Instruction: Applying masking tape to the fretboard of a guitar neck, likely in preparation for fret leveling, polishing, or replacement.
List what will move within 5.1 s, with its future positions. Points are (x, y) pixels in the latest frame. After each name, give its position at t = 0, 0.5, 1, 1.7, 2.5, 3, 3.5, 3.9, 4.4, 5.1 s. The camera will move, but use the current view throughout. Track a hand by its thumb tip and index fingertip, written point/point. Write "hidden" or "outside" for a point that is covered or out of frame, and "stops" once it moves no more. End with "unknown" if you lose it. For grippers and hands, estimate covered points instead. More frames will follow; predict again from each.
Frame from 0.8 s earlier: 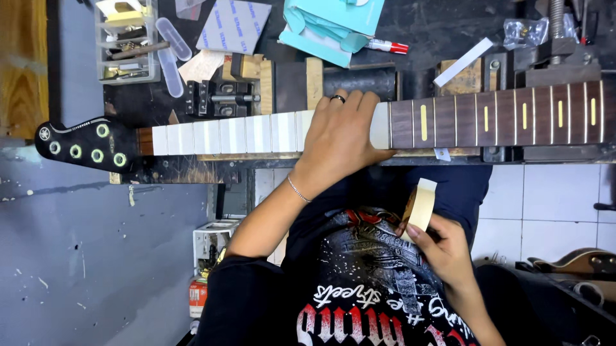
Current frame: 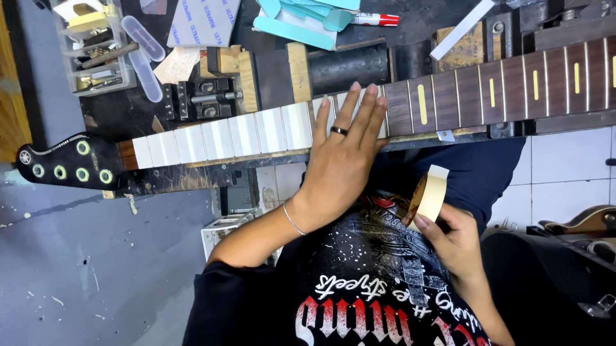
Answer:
roll of masking tape: (426, 200) (406, 214) (399, 205) (418, 186) stops
left hand: (384, 140)/(386, 102) (410, 204)/(411, 163) (395, 179)/(397, 181) (413, 63)/(406, 68) (407, 73)/(404, 78) (413, 69)/(403, 80) (412, 71)/(403, 81) (408, 73)/(403, 80) (408, 73)/(402, 81) (414, 67)/(407, 78)
right hand: (418, 217)/(407, 216) (400, 251)/(411, 248) (387, 240)/(393, 229) (411, 192)/(395, 207) (407, 201)/(395, 212) (407, 201)/(393, 213) (405, 202)/(393, 211) (406, 202)/(395, 212) (405, 203)/(395, 211) (407, 198)/(394, 214)

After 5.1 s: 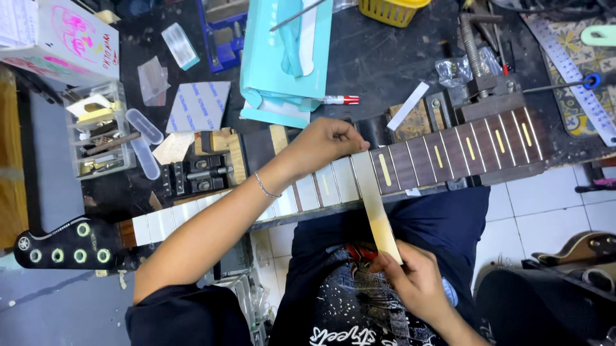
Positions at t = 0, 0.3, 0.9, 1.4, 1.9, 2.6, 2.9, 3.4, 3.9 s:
roll of masking tape: (387, 245) (388, 244) (374, 233) (388, 264) (380, 203) (301, 114) (309, 130) (300, 134) (326, 149)
thin metal blade: (413, 192) (413, 192) (413, 192) hidden hidden (420, 199) (424, 235) (367, 172) (359, 170)
left hand: (369, 144)/(366, 151) (372, 141)/(367, 148) (377, 145)/(376, 153) (380, 183)/(406, 168) (356, 160)/(394, 153) (308, 96)/(318, 95) (316, 101)/(324, 107) (344, 137)/(353, 142) (353, 150)/(358, 150)
right hand: (381, 254)/(373, 269) (384, 253)/(375, 263) (361, 270)/(379, 264) (376, 325)/(384, 300) (401, 284)/(391, 238) (412, 198)/(429, 202) (440, 251)/(437, 241) (377, 203)/(384, 181) (371, 198)/(375, 176)

